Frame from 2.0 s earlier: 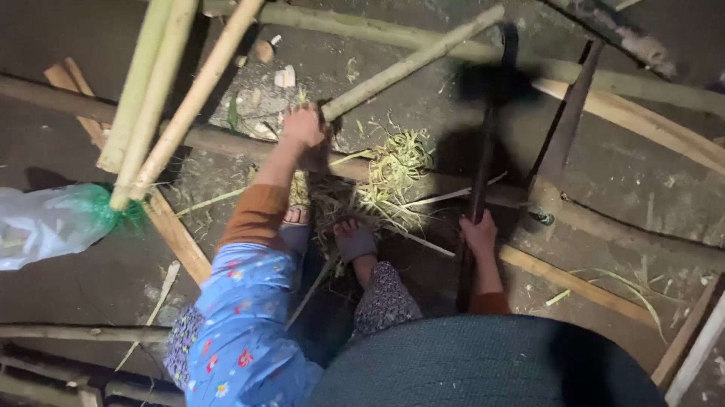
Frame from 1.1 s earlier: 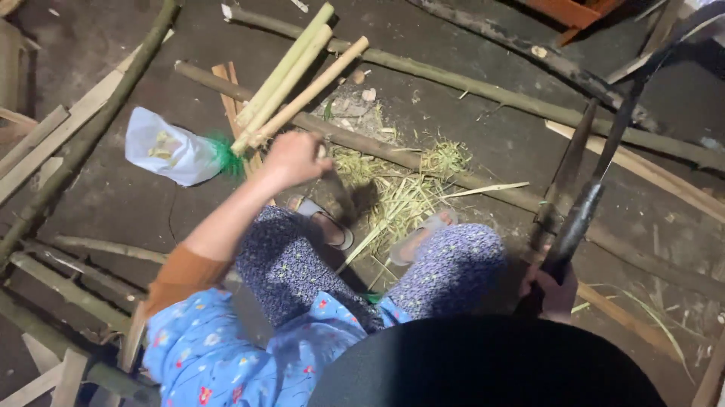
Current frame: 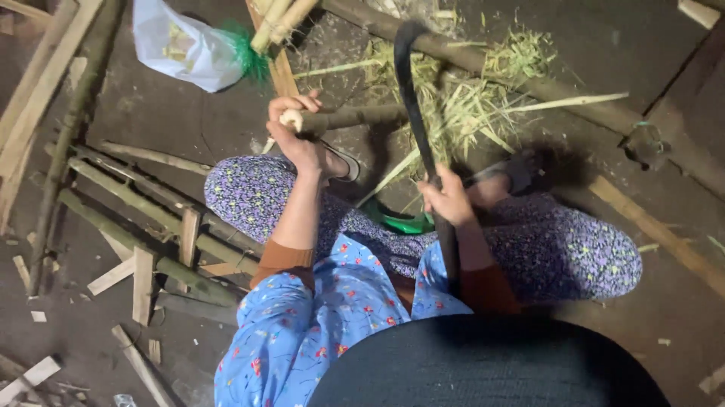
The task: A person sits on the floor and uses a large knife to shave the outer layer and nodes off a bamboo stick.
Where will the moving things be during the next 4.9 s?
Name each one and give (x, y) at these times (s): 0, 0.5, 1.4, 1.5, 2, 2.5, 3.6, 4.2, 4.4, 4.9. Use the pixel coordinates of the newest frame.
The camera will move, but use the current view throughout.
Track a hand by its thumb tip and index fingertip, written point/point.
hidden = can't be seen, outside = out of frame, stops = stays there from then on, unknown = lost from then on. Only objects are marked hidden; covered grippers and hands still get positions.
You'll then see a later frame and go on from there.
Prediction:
green bamboo stick: (351, 118) (369, 132) (372, 143) (369, 143) (368, 135) (365, 130) (356, 137) (353, 128) stops
large hooked knife: (428, 158) (361, 186) (395, 187) (391, 197) (385, 198) (401, 181) (362, 192) (376, 191) (386, 187) (362, 193)
left hand: (265, 122)/(298, 107) (296, 131)/(275, 100) (297, 144)/(265, 108) (299, 141)/(269, 104) (297, 130)/(265, 92) (279, 128)/(289, 129) (263, 137)/(282, 138) (256, 133)/(278, 124) (253, 136)/(274, 130) (253, 135)/(273, 129)
right hand: (418, 184)/(423, 185) (371, 211)/(378, 220) (392, 194)/(389, 190) (388, 202)/(386, 199) (384, 206)/(385, 201) (399, 192)/(400, 184) (371, 208)/(368, 204) (379, 198)/(378, 198) (380, 193)/(387, 193) (369, 211)/(371, 209)

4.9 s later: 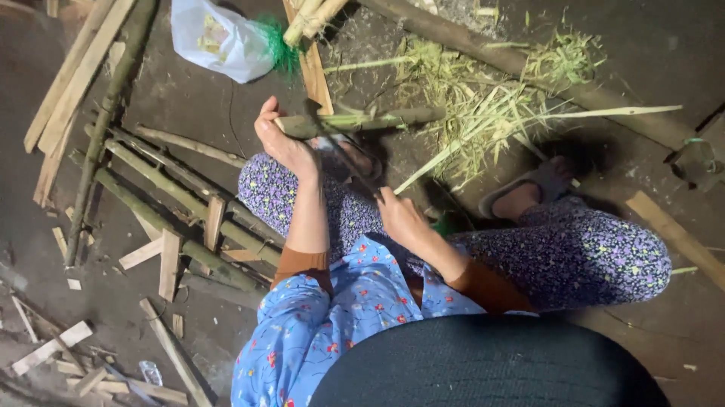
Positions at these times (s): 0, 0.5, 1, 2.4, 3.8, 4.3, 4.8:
green bamboo stick: (360, 121) (361, 122) (360, 124) (365, 123) (365, 131) (360, 131) (369, 132)
large hooked knife: (369, 184) (386, 186) (416, 175) (433, 175) (388, 181) (375, 179) (376, 186)
left hand: (260, 125)/(280, 118) (261, 123)/(277, 121) (257, 126)/(272, 123) (262, 115)/(276, 118) (289, 125)/(299, 129) (291, 122)/(299, 126) (296, 127)/(302, 130)
right hand: (376, 202)/(378, 200) (385, 196)/(386, 195) (410, 182)/(412, 182) (422, 181)/(426, 172) (381, 188)/(387, 196) (375, 192)/(383, 194) (374, 195)/(376, 202)

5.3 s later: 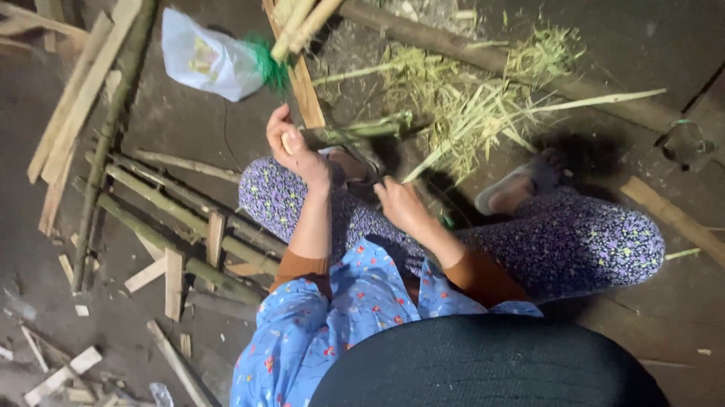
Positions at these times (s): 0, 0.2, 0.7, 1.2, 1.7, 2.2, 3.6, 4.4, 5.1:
green bamboo stick: (357, 132) (357, 131) (361, 127) (355, 122) (356, 126) (366, 133) (369, 132) stops
large hooked knife: (378, 179) (406, 172) (363, 178) (378, 178) (414, 170) (424, 177) (404, 179) (423, 182) (414, 181)
left hand: (290, 129)/(295, 131) (290, 127)/(294, 130) (286, 123)/(289, 127) (286, 115)/(288, 122) (271, 119)/(276, 125) (310, 130)/(313, 135) (310, 138)/(309, 141) (315, 140)/(322, 139) (300, 137)/(311, 141)
right hand: (375, 188)/(383, 195) (396, 172)/(404, 183) (368, 193)/(369, 199) (375, 186)/(381, 193) (403, 171)/(406, 177) (416, 129)/(415, 128) (388, 169)/(391, 137) (399, 159)/(413, 130) (395, 151)/(404, 123)

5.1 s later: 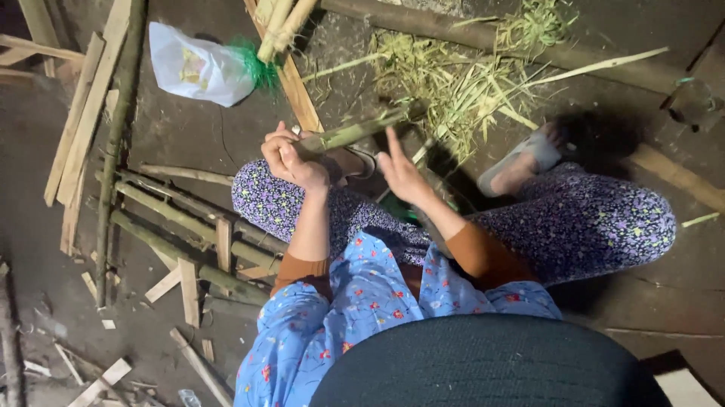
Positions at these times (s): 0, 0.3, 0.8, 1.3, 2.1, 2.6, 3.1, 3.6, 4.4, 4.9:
large hooked knife: (402, 179) (414, 177) (459, 175) (434, 164) (392, 177) (385, 174) (386, 178) (398, 171) (395, 177) (412, 177)
left hand: (281, 145)/(293, 149) (300, 145)/(308, 148) (319, 144)/(317, 150) (320, 128)/(303, 117) (281, 139)/(289, 141) (283, 138)/(289, 140) (287, 133)/(295, 137) (291, 137)/(296, 138) (282, 129)/(283, 134) (302, 133)/(306, 138)
right hand: (381, 150)/(387, 121) (399, 132)/(405, 126) (452, 126)/(449, 131) (421, 129)/(418, 130) (373, 158)/(375, 137) (366, 168)/(370, 138) (371, 170)/(370, 140) (379, 163)/(387, 144) (378, 176)/(384, 175) (401, 143)/(392, 134)

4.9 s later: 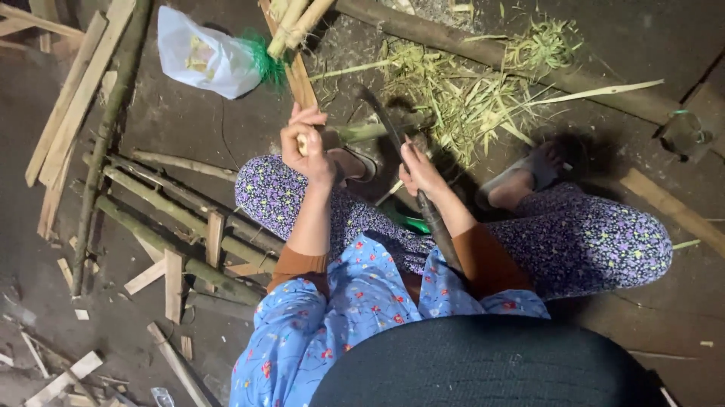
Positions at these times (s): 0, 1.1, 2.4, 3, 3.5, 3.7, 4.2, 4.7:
green bamboo stick: (360, 132) (380, 134) (357, 128) (352, 125) (371, 138) (374, 140) (375, 141) (371, 135)
large hooked knife: (415, 181) (452, 181) (399, 174) (421, 181) (433, 181) (433, 180) (435, 181) (462, 180)
left hand: (312, 129)/(315, 134) (344, 145)/(345, 149) (291, 117)/(284, 123) (283, 112)/(276, 119) (338, 141)/(324, 146) (343, 145)/(330, 150) (345, 143)/(333, 150) (332, 140)/(323, 147)
right hand: (406, 146)/(398, 137) (437, 133)/(442, 119) (386, 170)/(392, 170) (404, 157)/(416, 154) (428, 130)/(421, 142) (429, 128)/(425, 142) (431, 127)/(427, 149) (459, 127)/(453, 127)

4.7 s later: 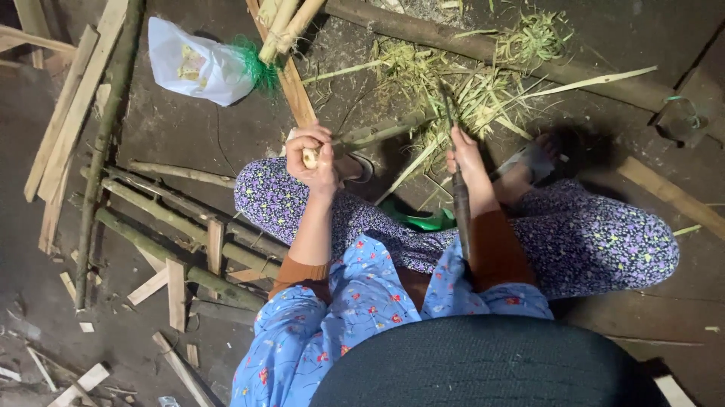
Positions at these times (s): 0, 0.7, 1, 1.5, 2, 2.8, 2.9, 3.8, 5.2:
green bamboo stick: (367, 135) (356, 134) (351, 131) (344, 132) (353, 129) (363, 135) (364, 135) (368, 133) (370, 135)
large hooked knife: (459, 179) (394, 179) (400, 176) (402, 171) (420, 175) (429, 179) (430, 179) (452, 180) (416, 176)
left hand: (327, 140)/(318, 147) (296, 130)/(300, 137) (291, 127)/(294, 135) (283, 126)/(284, 136) (297, 122)/(292, 131) (320, 130)/(307, 140) stops
right hand: (455, 125)/(450, 125) (381, 171)/(385, 175) (384, 173)/(390, 175) (388, 177)/(393, 177) (403, 147)/(413, 143) (420, 120)/(420, 157) (422, 118)/(423, 156) (449, 124)/(441, 144) (401, 169)/(409, 172)

